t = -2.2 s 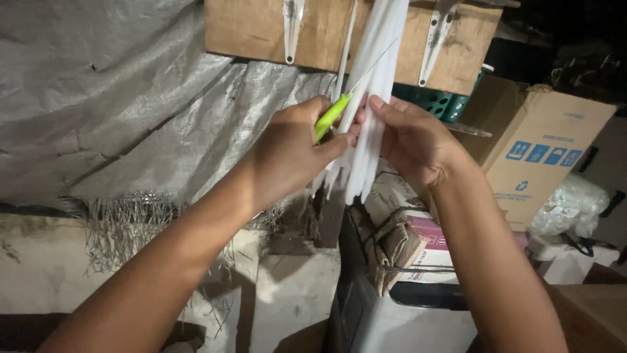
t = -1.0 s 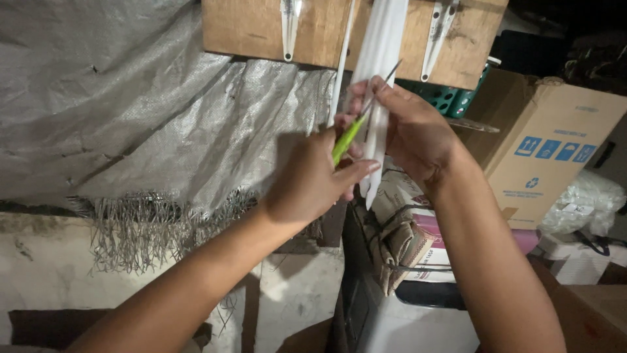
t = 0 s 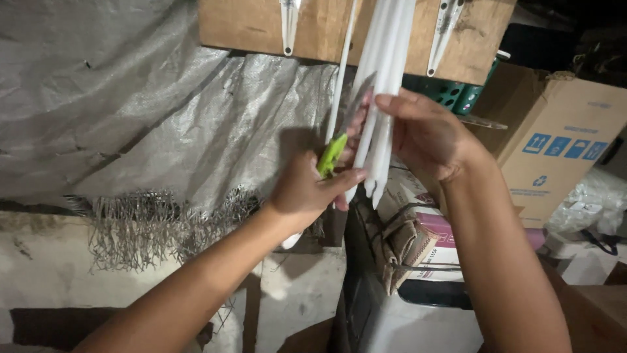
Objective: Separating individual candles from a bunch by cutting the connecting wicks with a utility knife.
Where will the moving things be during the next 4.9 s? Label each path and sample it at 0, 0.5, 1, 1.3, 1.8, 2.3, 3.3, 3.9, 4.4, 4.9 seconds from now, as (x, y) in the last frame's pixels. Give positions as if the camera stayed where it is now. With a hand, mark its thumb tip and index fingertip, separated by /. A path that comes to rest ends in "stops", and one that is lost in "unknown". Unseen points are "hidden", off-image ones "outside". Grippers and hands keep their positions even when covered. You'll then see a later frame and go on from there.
green and white utility knife: (331, 157) (334, 164) (338, 159) (338, 164) (286, 193) (280, 201) (293, 182) (296, 182) (314, 183) (323, 180)
left hand: (360, 175)/(359, 167) (368, 181)/(364, 170) (374, 165)/(361, 186) (370, 177)/(366, 183) (329, 196)/(312, 194) (314, 207)/(294, 177) (313, 198)/(318, 174) (303, 192)/(306, 185) (329, 191)/(335, 176) (330, 169)/(309, 210)
right hand: (378, 102)/(366, 107) (376, 133)/(356, 146) (431, 117)/(437, 101) (382, 109)/(361, 136) (390, 103)/(352, 119) (404, 68)/(370, 92) (395, 105)/(372, 128) (385, 187)/(357, 196) (384, 191)/(363, 215) (383, 194)/(360, 210)

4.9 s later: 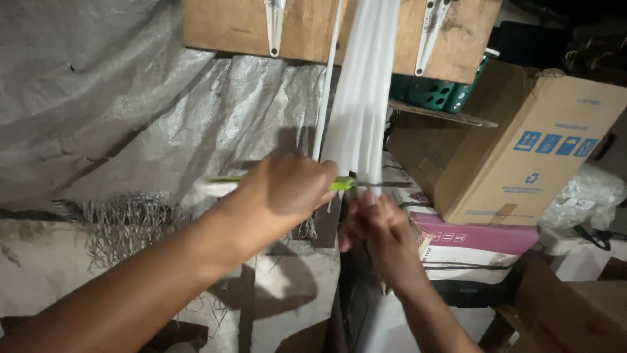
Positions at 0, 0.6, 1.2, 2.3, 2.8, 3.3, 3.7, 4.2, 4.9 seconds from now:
green and white utility knife: (309, 184) (312, 181) (259, 215) (338, 121) (332, 160) (273, 184) (273, 185) (300, 183) (361, 154)
left hand: (316, 174)/(296, 215) (321, 188)/(304, 198) (271, 234)/(251, 233) (364, 148)/(351, 112) (355, 185)/(338, 185) (293, 186)/(272, 201) (292, 192)/(280, 206) (313, 190)/(312, 208) (385, 154)/(373, 144)
right hand: (371, 196)/(350, 213) (373, 203)/(362, 233) (304, 291)/(308, 288) (382, 181)/(349, 160) (371, 119)/(360, 133) (378, 122)/(350, 148) (353, 199)/(344, 212) (357, 224)/(351, 243) (323, 309)/(318, 281)

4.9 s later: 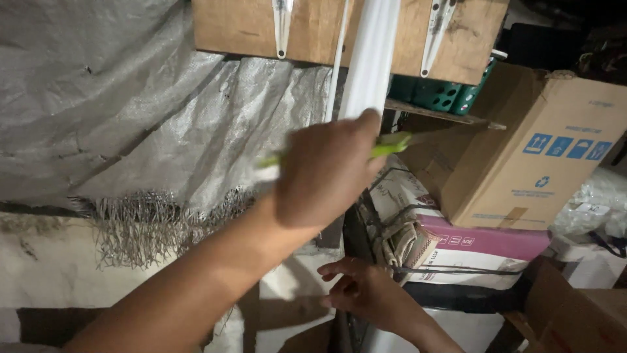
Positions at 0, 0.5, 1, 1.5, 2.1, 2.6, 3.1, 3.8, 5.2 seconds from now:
green and white utility knife: (362, 150) (343, 126) (298, 114) (322, 135) (328, 133) (341, 156) (285, 200) (279, 190) (296, 184)
bunch of white candles: (369, 83) (362, 79) (351, 98) (366, 97) (360, 98) (371, 100) (369, 104) (367, 105) (364, 93)
clump of white wax candle tips: hidden hidden (334, 209) (338, 205) (338, 204) (350, 202) (361, 202) (358, 204) (309, 259)
left hand: (386, 150)/(374, 139) (365, 135)/(343, 132) (316, 135)/(307, 114) (346, 162)/(335, 136) (363, 156)/(331, 122) (363, 171)/(346, 163) (288, 217)/(296, 197) (285, 200)/(292, 183) (303, 190)/(290, 209)
right hand: (324, 305)/(320, 278) (335, 238)/(343, 197) (325, 210)/(315, 228) (361, 108)/(351, 132) (367, 118)/(341, 133) (364, 103)/(337, 112) (374, 92)/(350, 104) (364, 112)/(343, 134) (306, 275)/(296, 295)

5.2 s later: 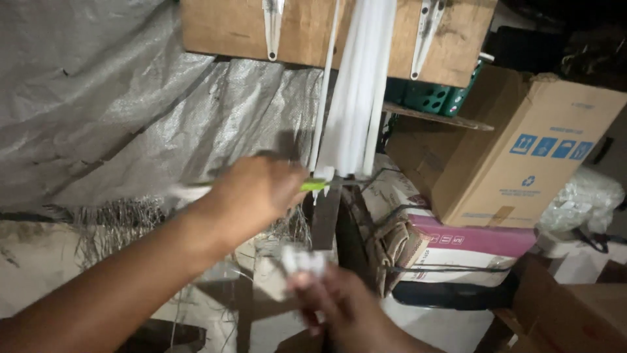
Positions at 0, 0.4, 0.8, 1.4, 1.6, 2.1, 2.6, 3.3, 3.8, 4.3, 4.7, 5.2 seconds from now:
green and white utility knife: (289, 187) (240, 208) (251, 216) (270, 193) (272, 191) (271, 185) (274, 194) (269, 226) (279, 181) (296, 164) (323, 126) (276, 189)
bunch of white candles: (359, 93) (359, 93) (359, 93) (347, 90) (354, 91) (347, 88) (352, 85) (350, 87) (348, 92) (352, 91) (348, 87) (346, 95)
left hand: (296, 193)/(283, 213) (260, 221)/(257, 205) (265, 228)/(253, 231) (290, 199)/(268, 202) (297, 195)/(273, 204) (282, 184)/(266, 200) (284, 200)/(269, 216) (284, 239)/(273, 235) (303, 186)/(289, 172) (312, 162)/(309, 160) (339, 141)/(332, 146) (307, 187)/(287, 186)
right hand: (301, 277)/(291, 297) (318, 278)/(305, 278) (367, 155)/(372, 144) (346, 158)/(352, 160) (351, 166)/(355, 176) (353, 169)/(345, 189) (346, 170)/(338, 186) (346, 164)/(343, 179) (344, 166)/(337, 173) (349, 228)/(339, 237) (370, 154)/(373, 153) (346, 169)/(335, 175)

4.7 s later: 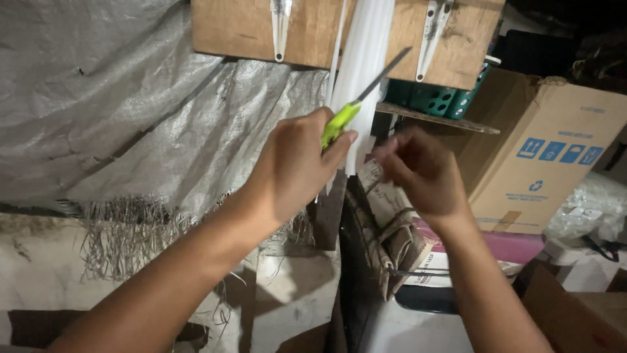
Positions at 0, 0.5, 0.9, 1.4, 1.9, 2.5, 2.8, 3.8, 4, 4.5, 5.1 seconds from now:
green and white utility knife: (335, 126) (287, 187) (275, 186) (272, 182) (272, 179) (273, 176) (274, 177) (300, 177) (322, 154) (338, 140) (333, 146)
bunch of white candles: (362, 88) (358, 96) (362, 101) (360, 99) (359, 98) (361, 98) (358, 99) (356, 95) (358, 99) stops
left hand: (351, 142)/(344, 146) (318, 186)/(297, 185) (308, 197)/(298, 172) (294, 195)/(284, 179) (299, 169)/(286, 171) (277, 180)/(280, 171) (288, 172)/(286, 176) (315, 187)/(314, 194) (342, 165)/(340, 156) (370, 159)/(353, 171) (356, 159)/(351, 169)
right hand: (380, 156)/(383, 155) (356, 170)/(345, 176) (359, 169)/(356, 193) (358, 168)/(352, 186) (356, 171)/(345, 181) (354, 173)/(350, 188) (357, 175)/(346, 186) (348, 196)/(340, 179) (364, 176)/(350, 179) (362, 172)/(348, 178) (368, 164)/(347, 180)

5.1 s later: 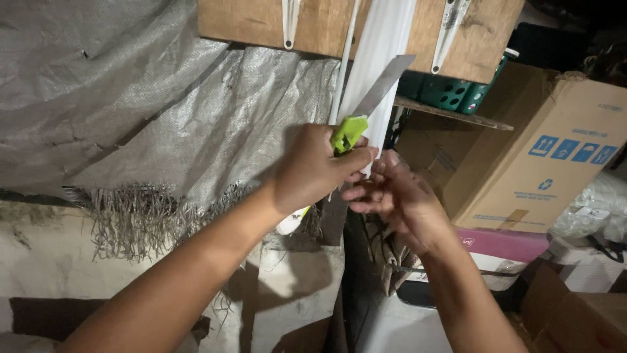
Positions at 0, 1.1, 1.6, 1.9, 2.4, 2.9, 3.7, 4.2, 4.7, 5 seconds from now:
green and white utility knife: (347, 136) (339, 142) (356, 128) (341, 122) (303, 119) (330, 142) (311, 197) (284, 178) (284, 188) (313, 182)
bunch of white candles: (375, 88) (373, 83) (376, 80) (378, 83) (363, 98) (384, 97) (384, 100) (380, 98) stops
left hand: (372, 150)/(366, 161) (366, 155)/(352, 141) (373, 134)/(355, 134) (368, 139)/(349, 143) (325, 142)/(320, 110) (357, 156)/(346, 136) (307, 214)/(341, 179) (302, 188)/(298, 169) (305, 194)/(301, 174) (312, 196)/(317, 211)
right hand: (382, 156)/(359, 173) (391, 175)/(401, 172) (358, 210)/(362, 195) (330, 181)/(324, 185) (344, 209)/(303, 180) (367, 181)/(358, 165) (377, 94)/(357, 113) (374, 107)/(350, 132) (375, 191)/(351, 207) (363, 191)/(351, 210)

